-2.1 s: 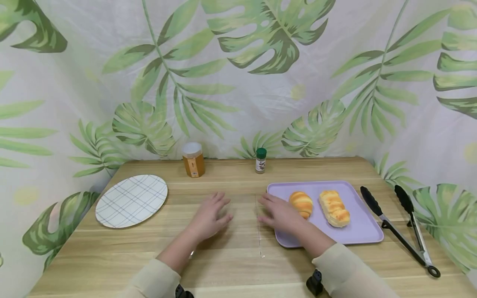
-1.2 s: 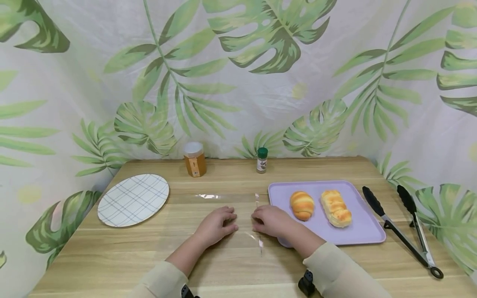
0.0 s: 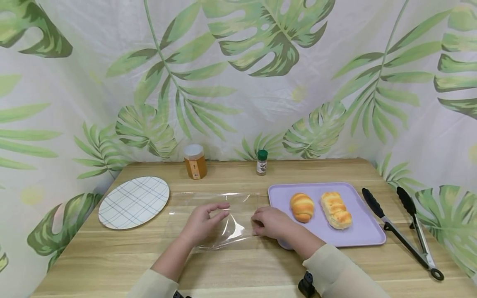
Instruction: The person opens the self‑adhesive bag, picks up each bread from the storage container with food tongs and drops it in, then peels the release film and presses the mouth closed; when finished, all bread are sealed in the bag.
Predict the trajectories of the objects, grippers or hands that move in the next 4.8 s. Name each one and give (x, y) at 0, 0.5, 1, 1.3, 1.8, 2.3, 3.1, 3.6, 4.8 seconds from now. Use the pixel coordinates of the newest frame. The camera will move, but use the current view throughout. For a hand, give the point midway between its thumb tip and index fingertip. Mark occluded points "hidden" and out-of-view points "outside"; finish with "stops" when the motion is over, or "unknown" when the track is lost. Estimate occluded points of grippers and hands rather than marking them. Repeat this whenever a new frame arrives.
long rectangular bread: (336, 210) (336, 210) (336, 210) (336, 210) (336, 210) (336, 210) (336, 210) (337, 208) (256, 221)
black and steel food tongs: (405, 231) (405, 231) (405, 231) (405, 231) (404, 230) (399, 231) (369, 254) (373, 253) (307, 231)
right hand: (244, 227) (266, 205) (344, 200) (386, 211) (396, 225) (390, 228) (359, 253) (363, 253) (303, 230)

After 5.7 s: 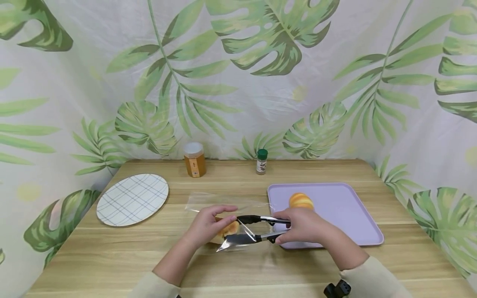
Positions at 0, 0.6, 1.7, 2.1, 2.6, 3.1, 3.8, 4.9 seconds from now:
long rectangular bread: (222, 228) (215, 230) (207, 233) (206, 232) (203, 227) stops
round striped croissant bread: (301, 204) (301, 204) (301, 204) (301, 204) (301, 204) (301, 204) (304, 203) (265, 215)
black and steel food tongs: (268, 229) (264, 230) (271, 229) (295, 225) (334, 226) (333, 236) (340, 236) (316, 237)
left hand: (229, 212) (229, 212) (227, 216) (225, 212) (221, 205) (219, 199) (220, 201) (223, 205)
right hand: (265, 226) (257, 226) (263, 226) (288, 224) (325, 228) (326, 236) (334, 237) (311, 237)

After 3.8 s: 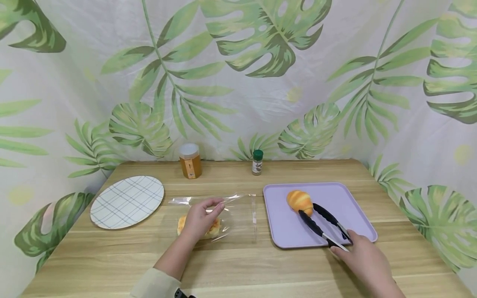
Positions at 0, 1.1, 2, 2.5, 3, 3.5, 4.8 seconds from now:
round striped croissant bread: (300, 203) (261, 215) (235, 211) (226, 211) stops
black and steel food tongs: (335, 235) (311, 236) (281, 224) (273, 222) (268, 222) (281, 223) (399, 223)
right hand: (329, 236) (307, 236) (275, 226) (267, 224) (263, 226) (274, 225) (390, 219)

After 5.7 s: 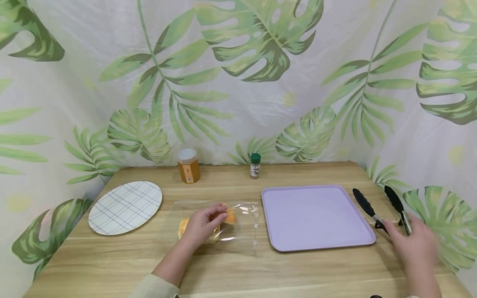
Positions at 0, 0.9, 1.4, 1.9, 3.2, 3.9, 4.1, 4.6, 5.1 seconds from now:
clear self-adhesive plastic bag: (215, 226) (216, 226) (217, 226) (217, 225) (222, 225) (230, 216) (233, 203) (236, 197) (237, 191)
long rectangular bread: (199, 231) (200, 232) (200, 233) (207, 239) (211, 236) (235, 221) (239, 207) (243, 206) (244, 201)
round striped croissant bread: (226, 217) (227, 218) (227, 219) (224, 215) (221, 212) (222, 204) (225, 198) (231, 199) (231, 194)
left hand: (220, 211) (219, 211) (221, 213) (219, 203) (227, 192) (200, 175) (199, 175) (208, 168) (193, 165)

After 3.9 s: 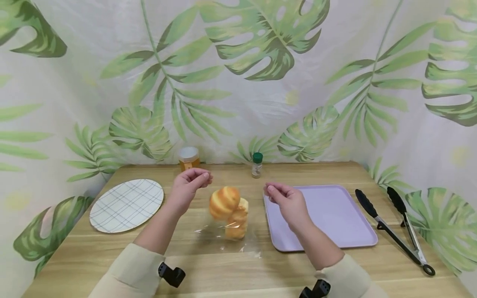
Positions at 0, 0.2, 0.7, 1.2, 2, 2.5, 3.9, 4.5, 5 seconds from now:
clear self-adhesive plastic bag: (232, 215) (235, 203) (239, 197) (239, 190) (235, 207) stops
long rectangular bread: (237, 220) (241, 207) (246, 206) (247, 200) (244, 215) stops
round striped croissant bread: (224, 203) (228, 197) (234, 199) (233, 194) (230, 210) (230, 212) (232, 218) stops
thin release film strip: hidden hidden hidden hidden hidden (238, 174) (254, 180) (255, 183) (238, 170)
left hand: (202, 174) (201, 174) (210, 167) (196, 164) (193, 184) (193, 182) (202, 182) (204, 183) (200, 181)
right hand: (259, 186) (260, 179) (256, 170) (268, 162) (262, 183) (265, 180) (200, 177) (206, 175) (232, 166)

